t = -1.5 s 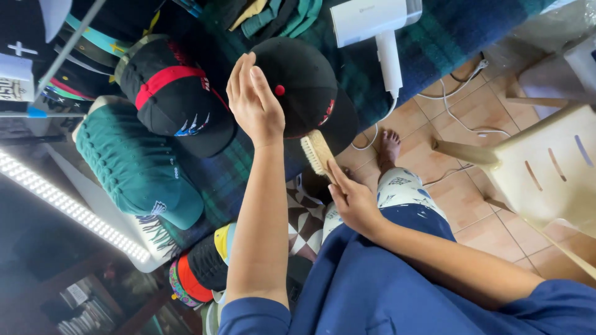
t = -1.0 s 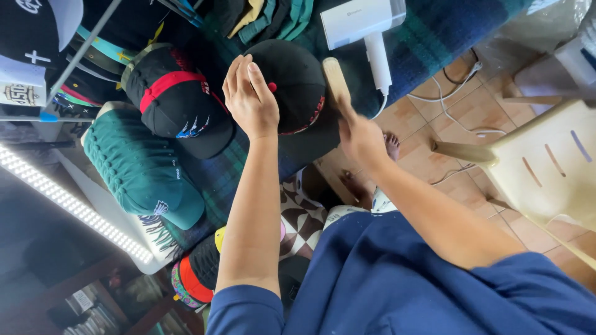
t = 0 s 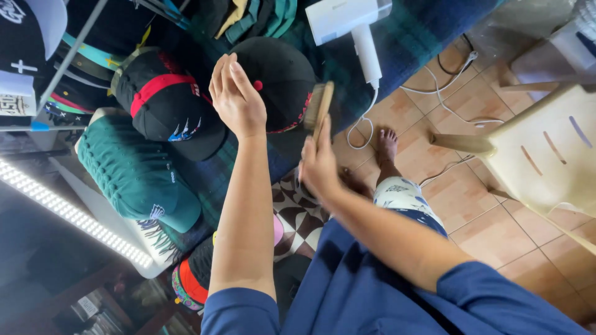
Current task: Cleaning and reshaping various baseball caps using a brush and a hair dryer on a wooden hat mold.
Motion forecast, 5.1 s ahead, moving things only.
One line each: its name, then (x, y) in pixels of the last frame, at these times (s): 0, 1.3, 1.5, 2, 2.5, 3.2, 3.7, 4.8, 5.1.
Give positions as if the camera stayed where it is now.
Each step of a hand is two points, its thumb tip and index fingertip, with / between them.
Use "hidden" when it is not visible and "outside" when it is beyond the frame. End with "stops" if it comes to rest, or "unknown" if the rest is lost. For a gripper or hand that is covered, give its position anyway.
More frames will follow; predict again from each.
wooden bristle brush: (319, 114) (286, 108) (254, 71) (285, 143) (241, 122) (192, 94) (209, 99) (219, 129) (220, 123)
left hand: (234, 69)/(238, 60) (241, 147)/(237, 130) (272, 171)/(267, 157) (297, 170)/(291, 156) (254, 152)/(231, 136) (198, 109)/(197, 109) (208, 110)/(208, 104) (233, 143)/(224, 132) (233, 142)/(219, 131)
right hand: (308, 144)/(326, 116) (314, 133)/(296, 111) (287, 102)/(264, 83) (309, 164)/(288, 146) (264, 83)/(245, 73) (242, 66)/(225, 50) (241, 69)/(225, 43) (228, 78)/(218, 84) (220, 54)/(209, 52)

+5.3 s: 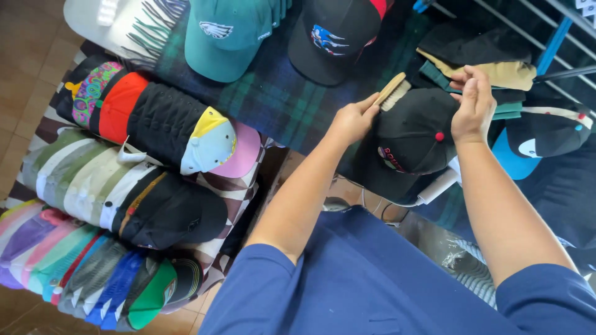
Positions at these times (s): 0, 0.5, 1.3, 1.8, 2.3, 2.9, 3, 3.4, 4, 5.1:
wooden bristle brush: (387, 93) (394, 101) (364, 123) (380, 136) (385, 219) (388, 241) (390, 239) (361, 182) (362, 160) (349, 191)
left hand: (375, 108)/(378, 96) (377, 130)/(380, 110) (363, 144)/(359, 126) (371, 160)/(366, 143) (390, 241)/(375, 223) (388, 261)/(375, 242) (393, 261)/(380, 243) (366, 206)/(355, 188) (360, 183)/(352, 165) (354, 213)/(343, 197)
right hand: (474, 80)/(463, 69) (470, 82)/(459, 69) (457, 99)/(439, 81) (461, 139)/(461, 112) (409, 183)/(404, 165) (406, 179)/(399, 161) (405, 178)/(398, 161) (405, 180)/(398, 164) (408, 174)/(400, 159) (405, 174)/(399, 158)

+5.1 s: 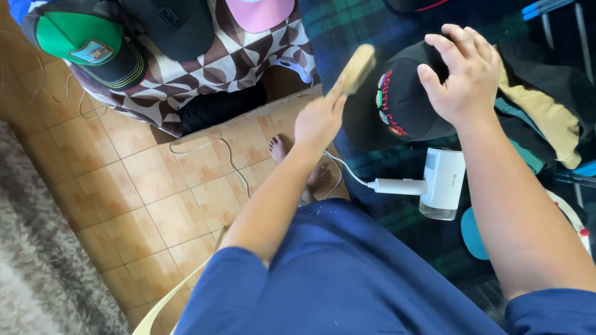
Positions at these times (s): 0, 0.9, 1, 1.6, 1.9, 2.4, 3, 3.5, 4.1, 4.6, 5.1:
wooden bristle brush: (353, 74) (349, 63) (335, 42) (342, 128) (382, 49) (374, 192) (360, 134) (368, 80) (393, 190) (328, 106) (311, 96)
left hand: (342, 102)/(342, 81) (343, 88)/(343, 63) (334, 77)/(333, 56) (329, 149)/(331, 127) (364, 78)/(367, 58) (353, 203)/(365, 187) (324, 141)/(335, 134) (357, 109)/(356, 89) (369, 204)/(385, 187) (306, 127)/(321, 115) (287, 116)/(306, 106)
right hand: (424, 66)/(431, 37) (422, 63)/(431, 34) (421, 65)/(430, 36) (423, 61)/(432, 32) (428, 61)/(434, 34) (427, 69)/(435, 43) (426, 69)/(434, 46) (429, 74)/(435, 51) (425, 80)/(433, 57) (428, 78)/(439, 55) (427, 72)/(434, 48)

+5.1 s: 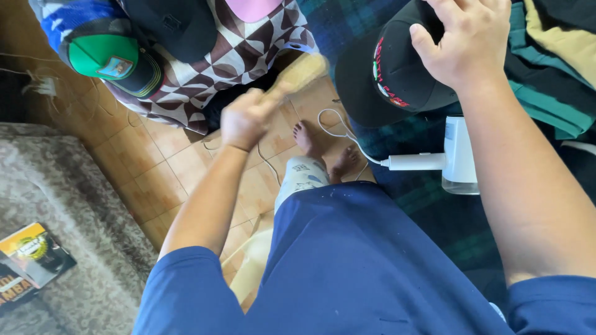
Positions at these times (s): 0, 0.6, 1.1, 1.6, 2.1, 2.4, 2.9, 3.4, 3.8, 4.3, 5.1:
wooden bristle brush: (296, 77) (343, 104) (389, 118) (393, 121) (313, 62) (358, 55) (372, 123) (353, 106) (354, 109) (340, 70) outside
left hand: (276, 103)/(292, 89) (311, 119)/(330, 106) (350, 125)/(368, 115) (356, 134)/(379, 122) (303, 98)/(302, 77) (358, 87)/(352, 62) (369, 159)/(367, 135) (322, 125)/(335, 108) (326, 132)/(334, 113) (324, 103)/(324, 87) (332, 35)/outside
right hand: (418, 23)/outside (416, 24)/outside (414, 20)/outside (412, 23)/outside (411, 26)/outside (411, 30)/(413, 0) (419, 33)/(423, 5) (423, 22)/outside (414, 22)/outside (419, 27)/outside outside

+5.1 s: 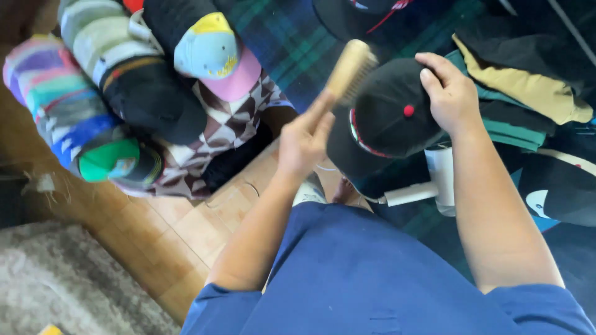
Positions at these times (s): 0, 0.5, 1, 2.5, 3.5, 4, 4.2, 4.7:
wooden bristle brush: (346, 76) outside outside (531, 52) (493, 77) (438, 37) (343, 87) (487, 69)
left hand: (331, 124)/(328, 99) (365, 27)/(385, 3) outside (496, 43)/(503, 47) (492, 50)/(490, 56) (418, 44)/(415, 33) (332, 86)/(338, 77) (407, 103)/(445, 75)
right hand: (425, 79)/(418, 62) (478, 56)/(481, 37) (477, 77)/(487, 62) (473, 138)/(485, 124) (433, 158)/(428, 152) (430, 155)/(424, 150) (426, 157)/(424, 153) (422, 95)/(498, 90)

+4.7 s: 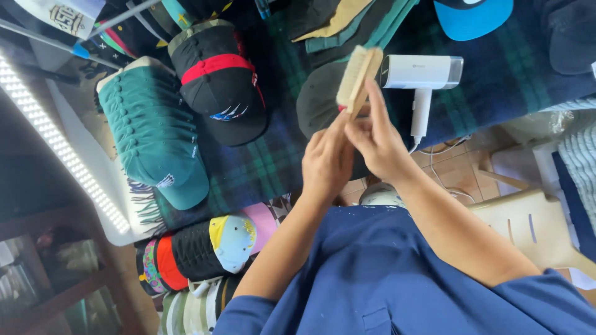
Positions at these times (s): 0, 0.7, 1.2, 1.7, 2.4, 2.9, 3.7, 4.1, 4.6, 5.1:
wooden bristle brush: (356, 84) (374, 65) (405, 101) (392, 135) (359, 175) (353, 195) (328, 173) (328, 164) (323, 151) (304, 107)
left hand: (354, 137)/(348, 112) (329, 157)/(299, 131) (315, 159)/(319, 155) (316, 157)/(322, 162) (301, 156)/(322, 156) (287, 171)/(322, 161) (283, 171)/(311, 152) (281, 171)/(308, 151) (316, 155)/(324, 149) (326, 158)/(331, 151)
right hand: (353, 127)/(373, 78) (388, 81)/(382, 61) (408, 125)/(413, 102) (388, 159)/(392, 137) (374, 188)/(365, 178) (364, 203)/(358, 196) (345, 179)/(350, 172) (340, 177)/(343, 171) (345, 154)/(335, 152) (340, 99)/(313, 104)

